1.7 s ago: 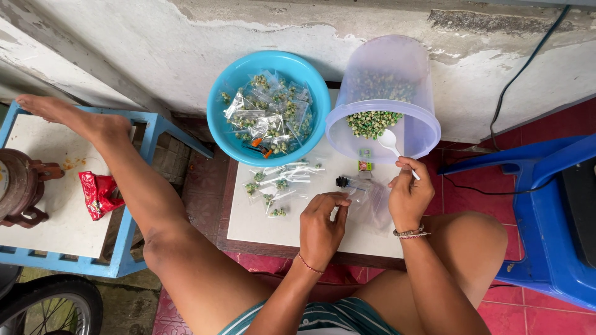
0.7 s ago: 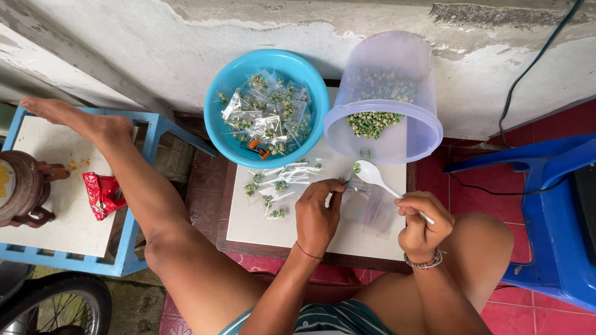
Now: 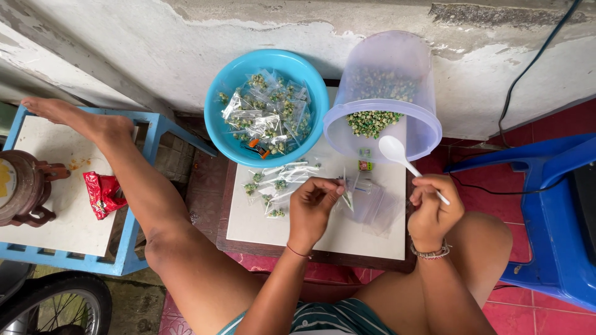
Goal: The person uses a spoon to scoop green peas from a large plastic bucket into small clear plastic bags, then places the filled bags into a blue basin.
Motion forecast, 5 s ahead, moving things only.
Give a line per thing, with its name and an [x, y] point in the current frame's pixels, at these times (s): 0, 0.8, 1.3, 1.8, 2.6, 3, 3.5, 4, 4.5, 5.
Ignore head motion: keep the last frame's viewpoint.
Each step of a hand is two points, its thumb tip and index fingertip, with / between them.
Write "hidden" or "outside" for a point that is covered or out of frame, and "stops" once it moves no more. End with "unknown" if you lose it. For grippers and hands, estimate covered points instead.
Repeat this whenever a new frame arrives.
white plastic spoon: [405, 162] [390, 158] [389, 156] [394, 155] [395, 151] [400, 158] [386, 186] [397, 175] [391, 174] [395, 169]
small clear plastic bag: [346, 194] [335, 212] [345, 204] [343, 207] [348, 207] [348, 198] [352, 189] [349, 203] [246, 218] [255, 205]
left hand: [342, 188]/[335, 190] [324, 196]/[317, 200] [343, 204]/[335, 204] [342, 205]/[336, 207] [344, 206]/[340, 210] [339, 198]/[339, 202] [343, 187]/[344, 191] [339, 207]/[340, 211] [248, 220]/[249, 221] [253, 211]/[256, 209]
right hand: [428, 189]/[413, 184] [409, 174]/[398, 172] [404, 168]/[395, 163] [408, 166]/[399, 162] [409, 170]/[400, 163] [421, 180]/[410, 174] [411, 209]/[398, 205] [422, 201]/[407, 195] [415, 197]/[402, 193] [418, 188]/[403, 187]

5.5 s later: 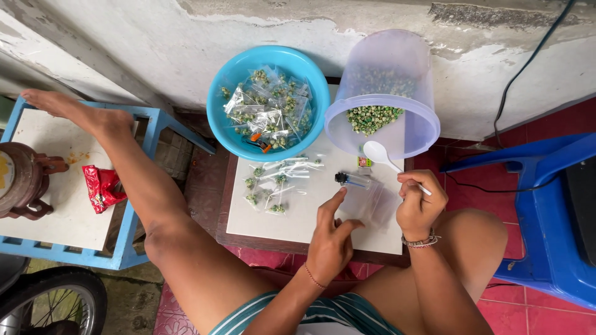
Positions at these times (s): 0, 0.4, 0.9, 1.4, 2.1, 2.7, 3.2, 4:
white plastic spoon: [389, 164] [387, 164] [388, 163] [390, 156] [393, 150] [396, 147] [391, 144] [393, 158]
small clear plastic bag: hidden [358, 205] [360, 205] [352, 211] [336, 216] [338, 222] [347, 214] [350, 194]
left hand: [341, 226]/[360, 227] [345, 213]/[352, 205] [351, 204]/[356, 200] [343, 208]/[347, 190] [339, 211]/[334, 207] [342, 218]/[322, 221] [341, 218]/[345, 217] [345, 197]/[340, 196]
right hand: [413, 185]/[400, 180] [409, 180]/[397, 179] [410, 179]/[398, 178] [408, 170]/[397, 165] [409, 165]/[399, 160] [409, 162]/[400, 157] [402, 162]/[393, 155] [414, 174]/[404, 168]

